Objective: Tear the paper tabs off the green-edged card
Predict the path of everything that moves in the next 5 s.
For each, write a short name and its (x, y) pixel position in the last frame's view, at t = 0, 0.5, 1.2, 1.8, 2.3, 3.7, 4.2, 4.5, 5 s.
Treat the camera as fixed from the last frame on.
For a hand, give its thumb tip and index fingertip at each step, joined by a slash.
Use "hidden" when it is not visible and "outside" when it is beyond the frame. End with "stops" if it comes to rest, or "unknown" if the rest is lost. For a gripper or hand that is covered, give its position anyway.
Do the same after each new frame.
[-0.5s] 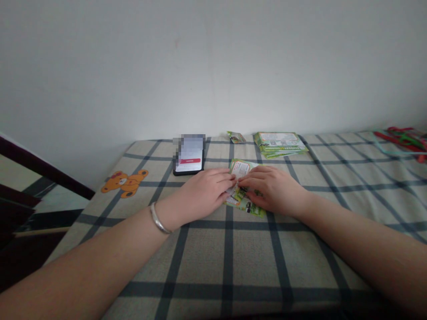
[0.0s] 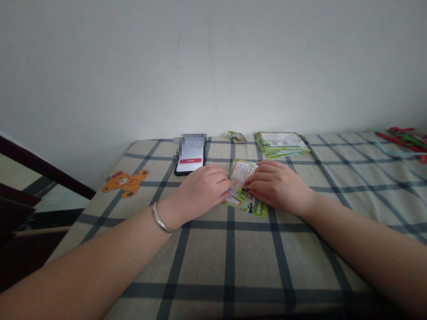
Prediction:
right hand: (250, 188)/(247, 189) (252, 191)/(251, 194) (252, 191)/(249, 190) (247, 196)/(243, 192) (247, 189)/(251, 193) (251, 186)/(260, 192) (248, 186)/(253, 191) (248, 186)/(251, 189) (251, 190)/(245, 189)

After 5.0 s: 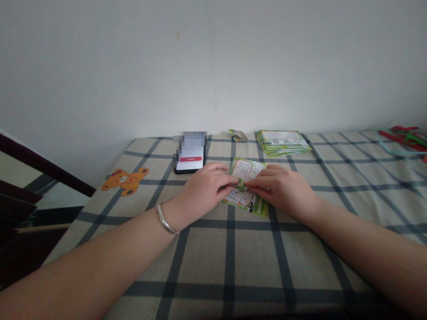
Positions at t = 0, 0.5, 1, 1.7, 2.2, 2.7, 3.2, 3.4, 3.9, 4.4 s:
left hand: (231, 187)/(237, 184) (233, 189)/(237, 187) (234, 189)/(237, 186) (229, 190)/(238, 190) (229, 195)/(235, 193) (229, 198)/(235, 198) (225, 199)/(233, 198) stops
right hand: (252, 188)/(246, 187) (251, 188)/(245, 188) (250, 185)/(245, 185) (249, 185)/(244, 186) (249, 190)/(242, 191) (250, 191)/(244, 193) (253, 192)/(245, 195) (255, 192)/(248, 194) (259, 191)/(249, 194) (260, 190)/(252, 194)

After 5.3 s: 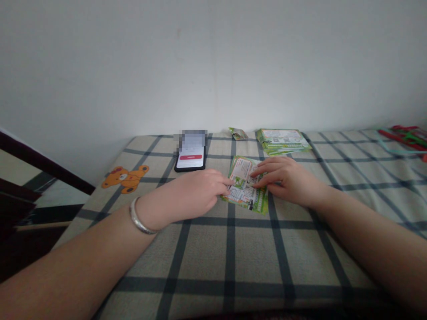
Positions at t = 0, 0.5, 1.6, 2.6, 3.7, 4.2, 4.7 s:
left hand: (217, 192)/(229, 198) (224, 194)/(230, 195) (233, 191)/(242, 178) (236, 189)/(231, 188) (236, 192)/(239, 193) (233, 191)/(235, 191) (238, 199)/(233, 196)
right hand: (267, 183)/(252, 189) (266, 182)/(254, 188) (255, 184)/(254, 186) (256, 186)/(251, 187) (257, 186)/(250, 185) (253, 193)/(247, 190) (252, 201)/(247, 196)

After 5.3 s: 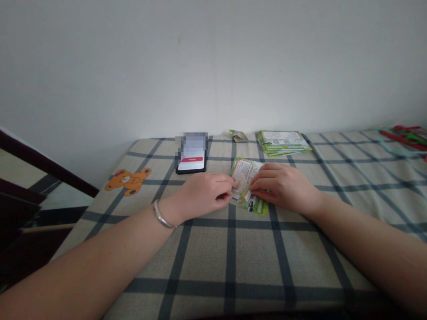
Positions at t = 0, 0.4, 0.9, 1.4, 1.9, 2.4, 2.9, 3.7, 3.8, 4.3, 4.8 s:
left hand: (228, 193)/(229, 197) (228, 192)/(229, 196) (228, 189)/(225, 193) (232, 187)/(226, 190) (232, 186)/(226, 189) (233, 189)/(228, 193) (234, 192)/(240, 184) (236, 191)/(238, 190) (236, 191)/(239, 191) (235, 194)/(241, 191) (239, 197)/(243, 191)
right hand: (254, 193)/(252, 193) (251, 194)/(253, 195) (253, 190)/(259, 193) (252, 184)/(261, 191) (245, 184)/(256, 191) (247, 184)/(257, 189) (249, 185)/(253, 187) (246, 192)/(248, 192) (246, 192)/(247, 191) stops

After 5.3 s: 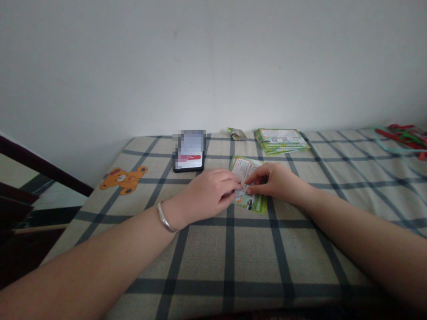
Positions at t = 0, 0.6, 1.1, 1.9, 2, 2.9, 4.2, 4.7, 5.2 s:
left hand: (237, 194)/(243, 190) (237, 197)/(243, 192) (236, 198)/(241, 193) (236, 199)/(239, 198) (237, 198)/(239, 198) (233, 200)/(236, 202) (233, 197)/(235, 197) (236, 197)/(236, 193) (238, 197)/(239, 189)
right hand: (247, 191)/(246, 186) (248, 190)/(247, 187) (251, 196)/(246, 198) (254, 195)/(252, 198) (253, 195)/(252, 197) (265, 189)/(261, 195) (252, 194)/(250, 190) (253, 191)/(252, 185) (249, 182)/(248, 182)

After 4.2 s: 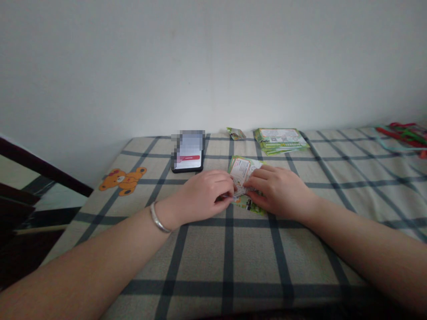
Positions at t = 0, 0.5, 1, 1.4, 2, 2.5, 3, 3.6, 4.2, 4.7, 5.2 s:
small folded printed paper: (240, 189) (241, 188) (242, 182) stops
left hand: (231, 197)/(234, 197) (234, 197)/(235, 193) (237, 197)/(238, 189) (236, 194)/(239, 175) (235, 193)/(242, 176) (236, 193)/(239, 178) (232, 186)/(235, 179) (232, 186)/(234, 186) (236, 186)/(236, 182) (239, 183)/(237, 181) (236, 183)/(241, 176)
right hand: (251, 193)/(249, 190) (251, 191)/(251, 185) (248, 182)/(247, 181) (240, 184)/(244, 177) (247, 179)/(249, 176) (245, 181)/(241, 180) (244, 187)/(235, 184) (246, 189)/(239, 190) (247, 189)/(243, 189) (245, 189)/(240, 186) (245, 186)/(242, 183)

